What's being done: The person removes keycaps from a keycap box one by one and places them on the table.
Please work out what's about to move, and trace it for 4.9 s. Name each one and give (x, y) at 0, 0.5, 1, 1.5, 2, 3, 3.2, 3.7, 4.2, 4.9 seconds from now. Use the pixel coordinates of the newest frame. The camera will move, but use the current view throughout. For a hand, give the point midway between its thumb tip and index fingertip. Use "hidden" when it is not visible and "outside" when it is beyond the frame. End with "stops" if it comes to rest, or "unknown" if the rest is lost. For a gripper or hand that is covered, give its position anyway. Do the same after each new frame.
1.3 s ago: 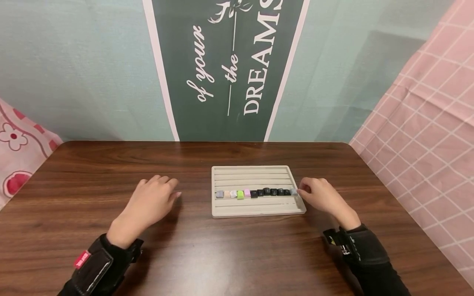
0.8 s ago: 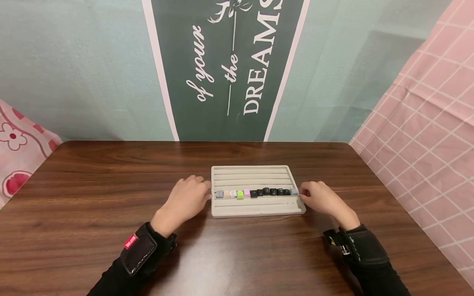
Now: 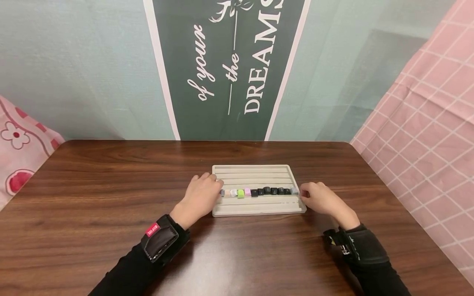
left hand: (224, 194) (225, 193) (225, 193) (221, 192) (213, 197) (219, 225) (219, 224) (220, 221) (219, 220) (223, 222)
right hand: (309, 200) (308, 201) (308, 200) (308, 200) (305, 199) (292, 207) (290, 208) (291, 208) (299, 201) (308, 199)

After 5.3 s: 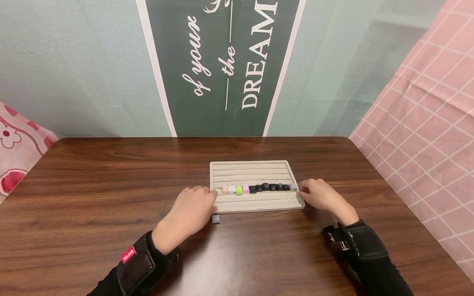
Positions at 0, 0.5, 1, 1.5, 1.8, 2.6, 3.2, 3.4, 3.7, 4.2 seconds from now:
left hand: (216, 208) (218, 201) (225, 190) (226, 188) (228, 187) (227, 187) (224, 192) (223, 197) (222, 206) (228, 218)

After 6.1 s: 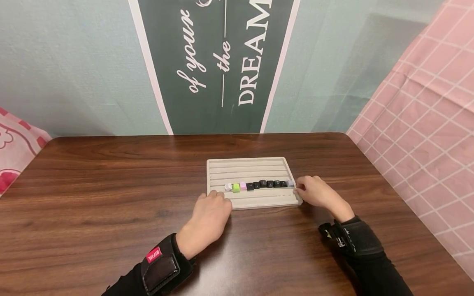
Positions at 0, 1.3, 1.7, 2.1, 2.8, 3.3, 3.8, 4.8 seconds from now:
left hand: (225, 215) (224, 214) (223, 214) (224, 215) (224, 200) (226, 188) (228, 188) (231, 186)

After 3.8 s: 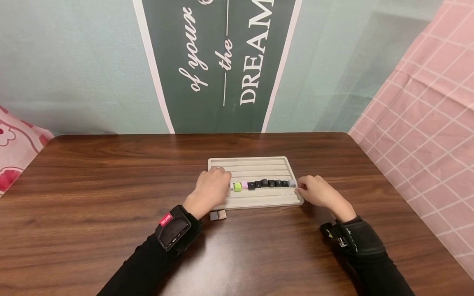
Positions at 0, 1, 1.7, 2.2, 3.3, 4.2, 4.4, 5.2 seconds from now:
white keycap: (232, 186) hidden hidden hidden hidden (234, 212) (234, 215) hidden
left hand: (229, 187) (232, 185) (232, 185) (233, 183) (233, 190) (237, 210) (237, 213) (236, 217)

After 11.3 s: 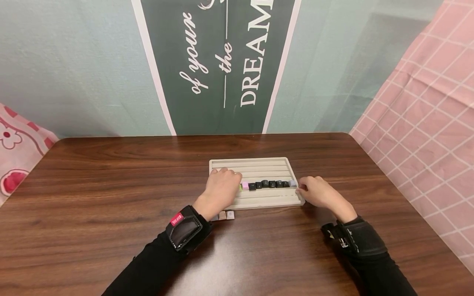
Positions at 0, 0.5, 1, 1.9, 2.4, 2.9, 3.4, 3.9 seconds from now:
lime green keycap: (241, 187) (240, 188) (241, 193) (244, 207) (242, 213) stops
left hand: (238, 186) (237, 186) (238, 191) (243, 205) (244, 214) (241, 214) stops

